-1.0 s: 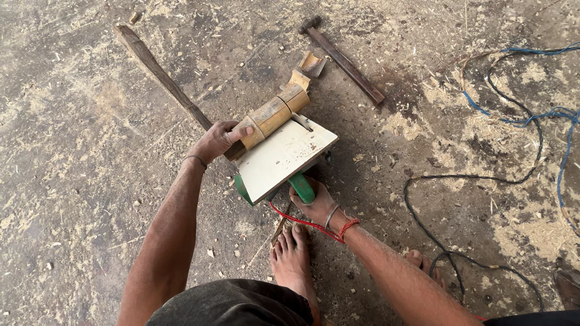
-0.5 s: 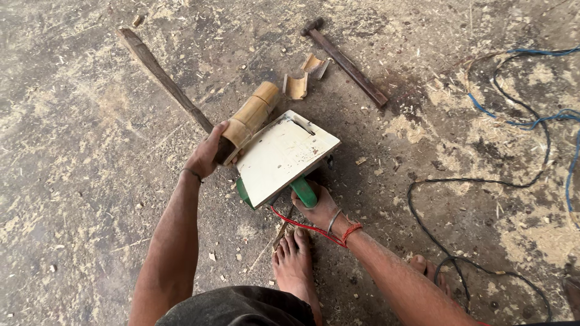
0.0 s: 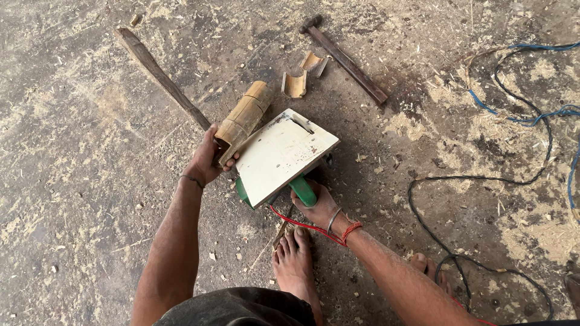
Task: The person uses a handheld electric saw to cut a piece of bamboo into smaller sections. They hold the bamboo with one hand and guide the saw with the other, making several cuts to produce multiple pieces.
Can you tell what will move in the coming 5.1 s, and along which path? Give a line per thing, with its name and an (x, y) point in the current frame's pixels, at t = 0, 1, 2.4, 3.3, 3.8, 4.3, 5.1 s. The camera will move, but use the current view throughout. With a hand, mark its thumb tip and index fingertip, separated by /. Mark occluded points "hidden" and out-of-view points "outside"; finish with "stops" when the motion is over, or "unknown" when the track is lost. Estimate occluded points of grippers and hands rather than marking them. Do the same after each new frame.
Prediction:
thick bamboo tube section: (241, 122) (227, 99) (233, 106) (230, 87) (239, 107) (240, 109) (244, 105)
left hand: (215, 114)/(242, 134) (225, 115)/(201, 86) (211, 97)/(229, 109) (212, 87)/(227, 98) (225, 98)/(238, 115) (235, 101)/(229, 116) (246, 110)/(226, 104)

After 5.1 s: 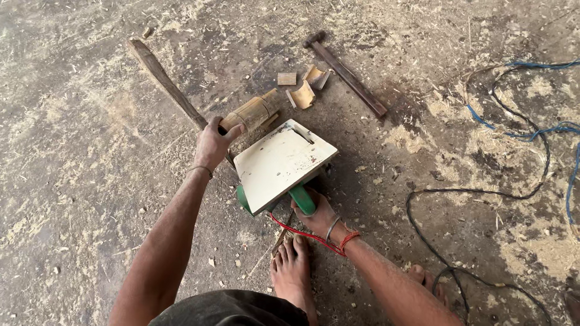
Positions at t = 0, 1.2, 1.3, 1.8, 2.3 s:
thick bamboo tube section: (248, 116) (255, 130) (255, 131) (253, 132) (259, 130)
left hand: (251, 121)/(231, 115) (254, 155)/(236, 123) (254, 155)/(236, 122) (252, 154)/(239, 136) (260, 156)/(243, 131)

